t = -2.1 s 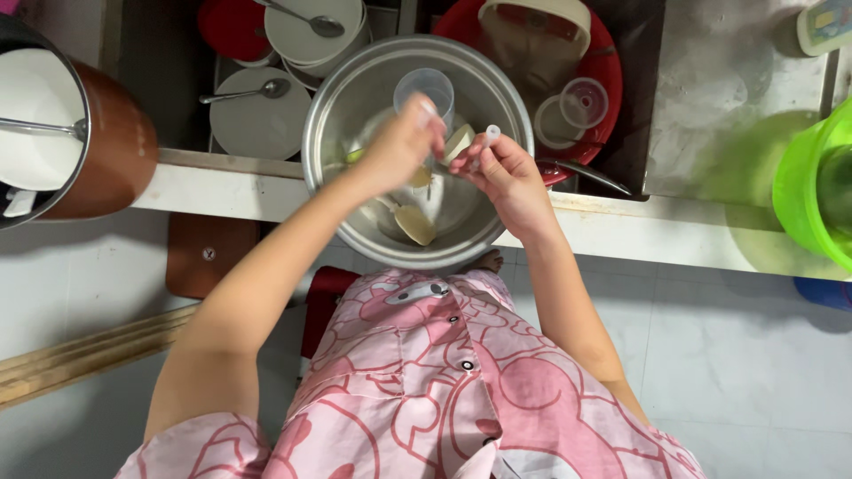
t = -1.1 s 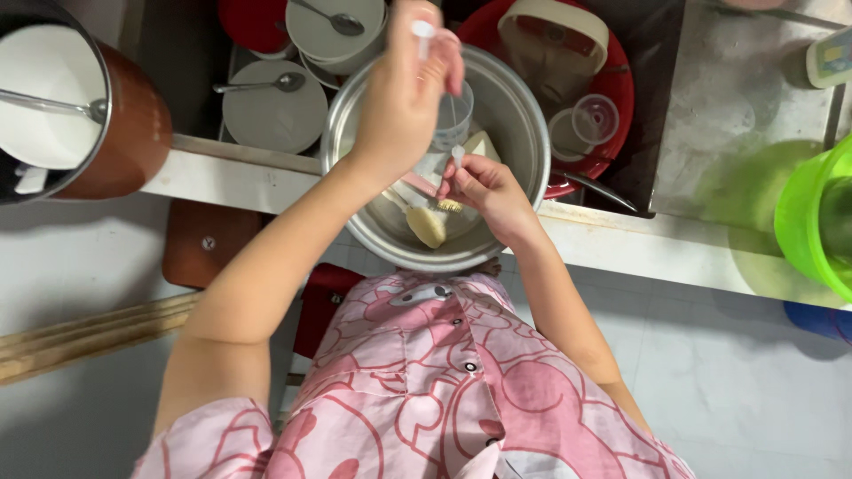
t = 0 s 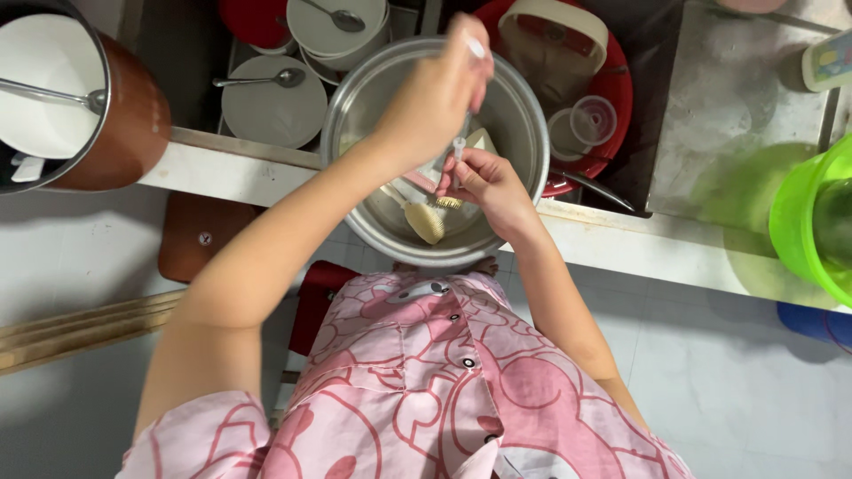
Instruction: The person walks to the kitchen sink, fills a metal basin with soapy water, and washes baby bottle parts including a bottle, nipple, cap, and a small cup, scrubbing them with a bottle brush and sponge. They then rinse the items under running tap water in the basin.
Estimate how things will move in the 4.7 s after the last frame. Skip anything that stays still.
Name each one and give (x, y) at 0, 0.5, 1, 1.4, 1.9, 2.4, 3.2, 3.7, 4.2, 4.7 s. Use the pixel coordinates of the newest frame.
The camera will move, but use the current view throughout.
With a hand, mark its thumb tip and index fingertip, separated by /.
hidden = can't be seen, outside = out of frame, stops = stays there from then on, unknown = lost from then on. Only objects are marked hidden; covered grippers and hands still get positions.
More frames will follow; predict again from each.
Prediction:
clear baby bottle with blue print: (450, 106) (450, 106) (450, 106) (450, 106) (450, 106) (450, 106) (445, 107) (466, 133) (443, 187) (444, 186)
thin wire straw brush: (467, 117) (450, 92) (451, 97) (451, 102) (451, 108) (460, 142) (446, 188) (439, 213) stops
small translucent straw tube: (458, 149) (458, 146) (480, 142) (502, 145) (486, 157) (482, 150) hidden hidden hidden hidden
small white plastic stem: (474, 48) (426, 8) (460, 110) (478, 162) (462, 149) (459, 158) hidden hidden hidden hidden
left hand: (467, 41)/(471, 33) (446, 23)/(444, 19) (453, 117)/(465, 126) (432, 95)/(440, 96) (424, 23)/(442, 50) (458, 98)/(467, 113) (428, 139)/(429, 126) (481, 174)/(475, 182) (439, 137)/(427, 99) (436, 126)/(446, 114)
right hand: (457, 163)/(446, 171) (456, 168)/(450, 176) (455, 151)/(451, 139) (482, 150)/(469, 149) (467, 164)/(456, 160) (460, 160)/(448, 159) (453, 203)/(453, 187) (447, 191)/(470, 99) (453, 221)/(458, 156) (449, 205)/(456, 155)

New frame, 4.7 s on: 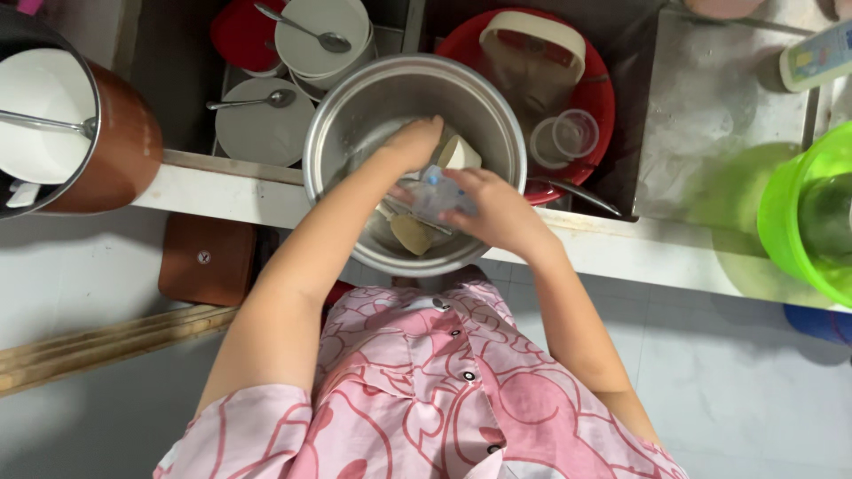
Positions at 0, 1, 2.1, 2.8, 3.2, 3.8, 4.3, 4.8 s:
round metal basin: (414, 165) (357, 114) (372, 76) (373, 76) (377, 74) (353, 81) (354, 75) (346, 71)
clear baby bottle with blue print: (437, 196) (395, 153) (406, 119) (406, 119) (410, 118) (390, 120) (405, 118) (395, 133)
small cream cup-shaped cap: (459, 156) (413, 115) (422, 81) (427, 82) (431, 80) (425, 82) (419, 84) (426, 87)
thin wire straw brush: (434, 226) hidden (379, 155) (386, 157) (387, 156) hidden hidden hidden
yellow sponge brush with white handle: (410, 234) (354, 188) (368, 162) (370, 160) (374, 157) (355, 160) (354, 158) (363, 168)
pink-handled nipple brush: hidden (362, 181) (330, 104) (342, 113) (347, 114) (373, 129) (395, 142) hidden
lime green brush: hidden hidden (312, 59) (333, 71) (340, 76) (350, 92) (359, 86) (326, 79)
left hand: (430, 138)/(439, 126) (375, 68)/(371, 79) (310, 113)/(271, 41) (303, 103)/(266, 30) (306, 91)/(271, 21) (296, 94)/(247, 34) (277, 86)/(260, 31) outside/(425, 24)
right hand: (445, 215)/(449, 165) (455, 116)/(457, 97) outside outside outside (387, 21)/(379, 6) (441, 56)/(467, 27) (456, 71)/(466, 42)

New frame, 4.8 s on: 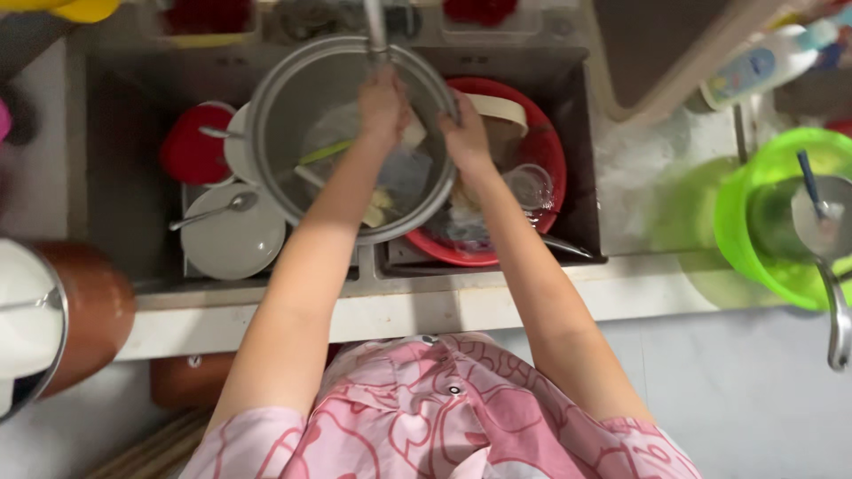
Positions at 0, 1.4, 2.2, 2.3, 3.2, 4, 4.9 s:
clear baby bottle with blue print: (405, 173) (405, 173) (405, 173) (405, 173) (405, 173) (389, 159) (405, 134)
small cream cup-shaped cap: (413, 129) (428, 118) (423, 112) (422, 116) (419, 116) (362, 110) (362, 110)
left hand: (388, 52)/(402, 73) (433, 137)/(416, 112) (429, 103)/(412, 100) (430, 112)/(415, 100) (432, 138)/(428, 133) (379, 129)/(351, 118) (381, 93)/(394, 101)
right hand: (439, 110)/(442, 82) (421, 153)/(432, 111) (412, 141)/(426, 109) (412, 144)/(428, 105) (420, 145)/(433, 102) (440, 138)/(437, 108) (406, 159)/(427, 106)

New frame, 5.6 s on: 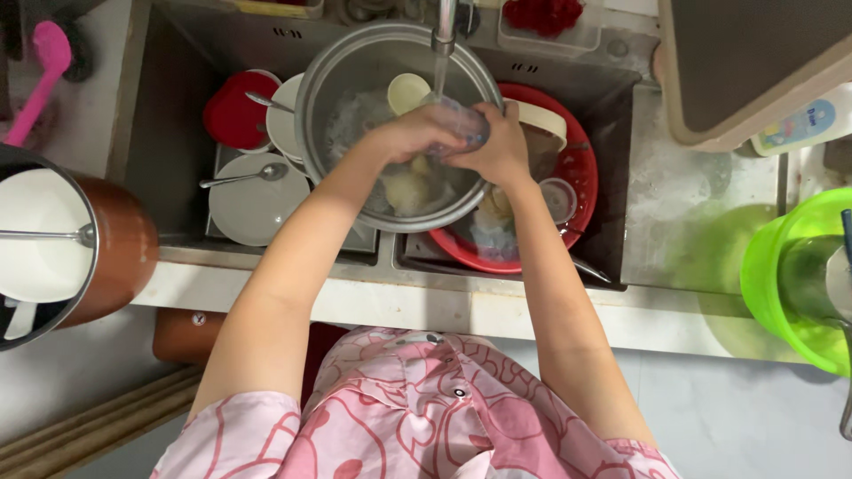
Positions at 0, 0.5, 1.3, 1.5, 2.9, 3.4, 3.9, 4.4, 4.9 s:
round metal basin: (401, 126) (401, 128) (401, 124) (403, 125) (419, 141) (422, 141) (431, 140) (431, 147) (436, 153)
clear baby bottle with blue print: (453, 125) (429, 84) (424, 109) (398, 147) (395, 168) stops
curved chrome faucet spout: (445, 23) (445, 23) (445, 23) (445, 23) (445, 23) (445, 23) (445, 23) (445, 23) (487, 25)
left hand: (463, 140)/(475, 128) (440, 130)/(434, 119) (398, 78)/(412, 75) (385, 132)/(385, 111) (483, 66)/(498, 69) (400, 114)/(361, 71) (347, 133)/(332, 87) (347, 140)/(334, 94) (354, 147)/(338, 103)
right hand: (448, 162)/(477, 109) (487, 123)/(487, 95) (493, 118)/(487, 91) (490, 123)/(487, 94) (505, 105)/(504, 91) (502, 100)/(508, 77) (460, 60)/(444, 89) (508, 44)/(496, 60) outside

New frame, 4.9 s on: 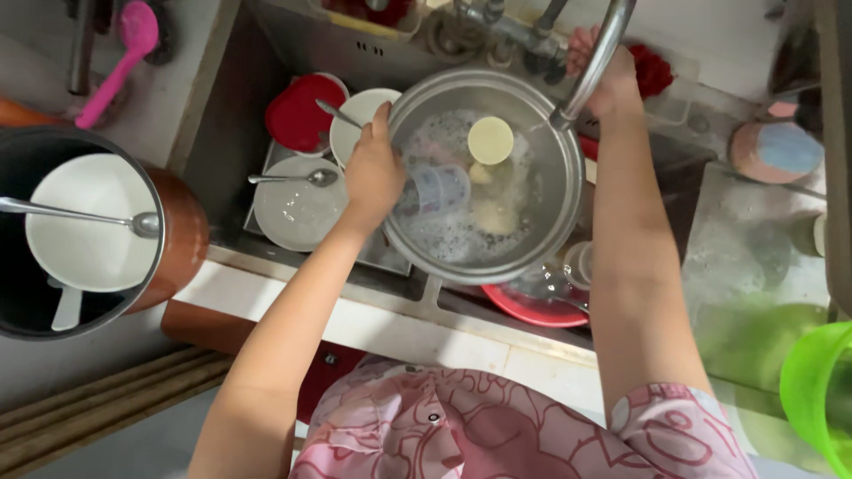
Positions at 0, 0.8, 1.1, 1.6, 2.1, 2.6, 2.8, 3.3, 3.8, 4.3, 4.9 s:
round metal basin: (478, 176) (464, 155) (455, 158) (451, 164) (442, 171) (431, 177) (429, 179) (438, 168) (443, 159) (455, 149) (457, 149)
clear baby bottle with blue print: (437, 190) (457, 188) (454, 182) (465, 180) (465, 186) (463, 191) (462, 194) (477, 181) (487, 177) (496, 168) (487, 164)
small cream cup-shaped cap: (490, 140) (449, 131) (441, 128) (432, 137) (430, 148) (428, 154) (427, 157) (437, 146) (440, 140) (453, 126) (459, 117)
yellow sponge brush with white handle: (494, 216) (474, 230) (467, 231) (450, 238) (439, 242) (428, 241) (426, 243) (435, 233) (447, 224) hidden hidden
lime green brush: hidden hidden hidden hidden hidden hidden hidden (468, 136) (467, 119) (473, 107) hidden
left hand: (392, 154)/(384, 104) (444, 192)/(464, 138) (449, 173)/(460, 117) (456, 175)/(448, 140) (451, 185)/(444, 152) (444, 190)/(443, 168) (440, 195)/(442, 159) (453, 188)/(452, 146) (482, 168)/(467, 137) (489, 152)/(482, 132) (505, 151)/(489, 114)
right hand: (588, 14)/(578, 23) (539, 178)/(547, 123) (528, 184)/(534, 126) (520, 193)/(525, 130) (511, 188)/(514, 121) (495, 189)/(496, 121) (494, 191)/(488, 123) (500, 179)/(493, 105) (496, 185)/(489, 99) (487, 184)/(475, 98) (453, 185)/(430, 104)

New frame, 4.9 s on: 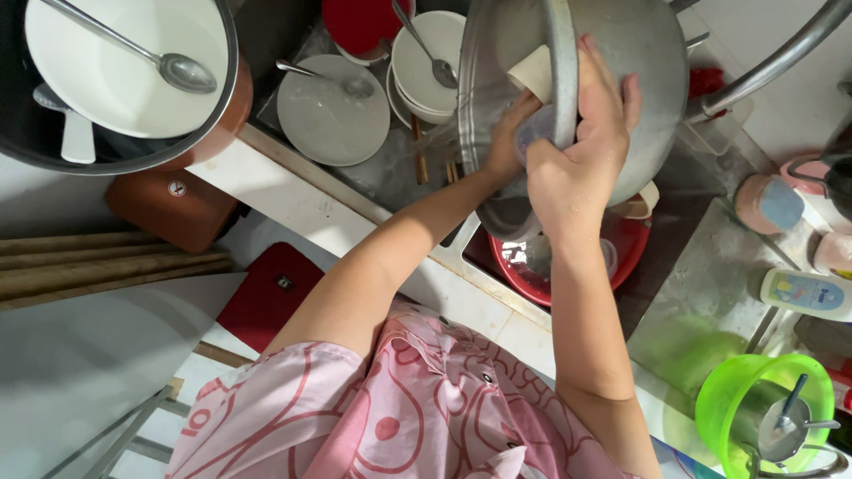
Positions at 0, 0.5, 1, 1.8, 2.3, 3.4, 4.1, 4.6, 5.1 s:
round metal basin: (570, 102) (579, 107) (555, 116) (538, 135) (524, 139) (519, 128) (515, 117) stops
clear baby bottle with blue print: (535, 132) (541, 134) (547, 137) (489, 158) (485, 159) (495, 155) (495, 155) (495, 155) hidden
small cream cup-shaped cap: (532, 73) (525, 75) (529, 80) (491, 97) (489, 97) (493, 90) (493, 90) (475, 75) (507, 70)
yellow sponge brush with white handle: hidden hidden (570, 183) (509, 199) (516, 198) stops
lime green brush: hidden hidden (596, 83) (577, 120) (632, 114) (623, 151) stops
metal tap lever: (696, 41) (696, 41) (696, 41) (676, 56) (668, 62) hidden hidden hidden hidden
left hand: (556, 125)/(556, 82) (557, 119)/(570, 83) (548, 113)/(550, 69) (459, 69)/(479, 21) (446, 78)/(467, 23) (443, 70)/(465, 14) (575, 76)/(573, 91) (535, 91)/(527, 67) (530, 75)/(523, 63)
right hand: (545, 139)/(566, 44) (533, 125)/(547, 32) (590, 149)/(637, 58) (605, 183)/(628, 149) (706, 11)/(674, 9) (580, 63)/(557, 43) (601, 154)/(618, 129) (592, 159)/(619, 133) (591, 158)/(617, 132)

